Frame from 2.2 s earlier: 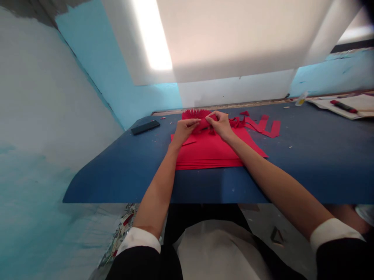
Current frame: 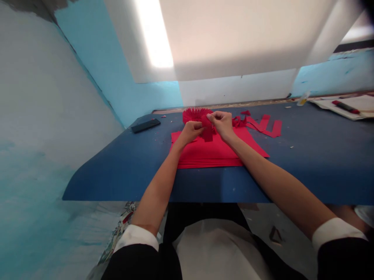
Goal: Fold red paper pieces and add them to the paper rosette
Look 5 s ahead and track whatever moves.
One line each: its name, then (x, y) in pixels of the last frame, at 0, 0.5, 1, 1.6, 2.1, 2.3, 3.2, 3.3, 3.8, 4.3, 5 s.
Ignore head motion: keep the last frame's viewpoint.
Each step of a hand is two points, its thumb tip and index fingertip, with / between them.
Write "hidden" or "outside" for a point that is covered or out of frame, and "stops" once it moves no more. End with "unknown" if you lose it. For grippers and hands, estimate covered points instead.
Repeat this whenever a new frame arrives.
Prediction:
pleated red paper strip: (207, 128) (206, 128) (202, 125) (200, 125) (195, 121) (195, 121) (202, 124) stops
left hand: (207, 128)/(199, 134) (212, 124)/(204, 136) (207, 117)/(197, 133) (200, 113)/(190, 127) (185, 104)/(183, 120) (185, 104)/(183, 120) (198, 123)/(203, 120) (199, 124)/(203, 123) (200, 123)/(201, 126) (200, 124)/(200, 126) (197, 126)/(199, 127)
right hand: (204, 112)/(209, 120) (205, 117)/(210, 123) (201, 120)/(209, 126) (197, 118)/(208, 127) (202, 116)/(212, 125) (201, 115)/(213, 125) (205, 125)/(199, 124) (205, 125)/(200, 126) (205, 123)/(204, 124) stops

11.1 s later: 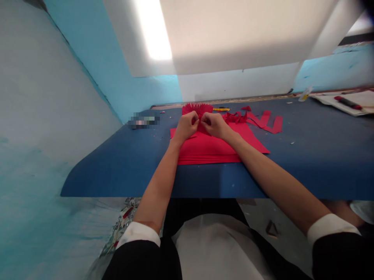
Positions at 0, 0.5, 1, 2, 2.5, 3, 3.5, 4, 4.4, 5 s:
left hand: (196, 122)/(196, 122) (198, 122)/(197, 123) (199, 119)/(195, 122) (195, 115)/(197, 115) (199, 113)/(193, 123) (200, 109)/(191, 123) (197, 111)/(196, 119) (199, 113)/(195, 122) (197, 113)/(197, 119) (199, 114)/(197, 114)

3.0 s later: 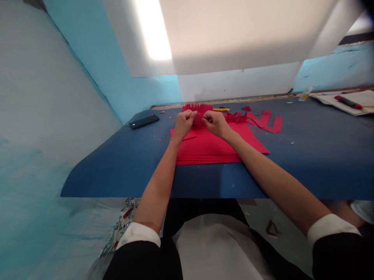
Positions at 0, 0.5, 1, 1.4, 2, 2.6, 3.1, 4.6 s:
left hand: (200, 109)/(191, 123) (197, 111)/(196, 119) (199, 113)/(195, 122) (197, 113)/(197, 119) (199, 114)/(197, 114) (200, 115)/(199, 116) (199, 117)/(200, 118) (196, 118)/(197, 119)

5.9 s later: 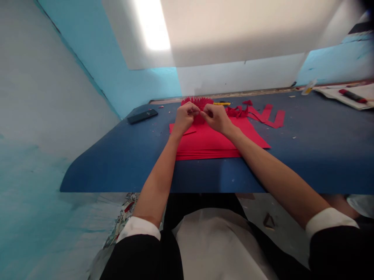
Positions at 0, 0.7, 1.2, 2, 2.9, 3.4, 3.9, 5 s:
left hand: (197, 112)/(198, 114) (198, 107)/(195, 106) (197, 110)/(195, 110) (202, 106)/(196, 110) (198, 113)/(197, 113) (205, 112)/(201, 114) (206, 109)/(200, 112) (206, 107)/(196, 114)
right hand: (195, 112)/(207, 116) (199, 106)/(204, 108) (198, 105)/(205, 110) (202, 106)/(205, 106) (201, 109)/(203, 107) (200, 106)/(207, 111) (202, 102)/(206, 109) (199, 112)/(211, 118)

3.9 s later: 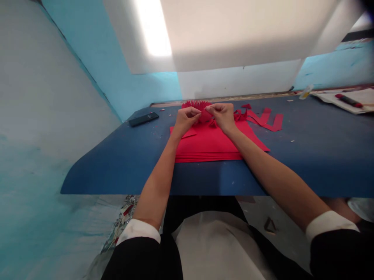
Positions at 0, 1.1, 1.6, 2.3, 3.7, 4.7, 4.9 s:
left hand: (206, 113)/(200, 115) (206, 111)/(197, 117) (203, 108)/(195, 115) (201, 104)/(194, 116) (198, 120)/(201, 113) (204, 113)/(199, 115) (202, 112)/(198, 114)
right hand: (203, 105)/(206, 112) (200, 115)/(211, 121) (199, 112)/(209, 120) (202, 110)/(199, 109) (201, 118)/(198, 117) (199, 118)/(202, 119) (201, 118)/(202, 120)

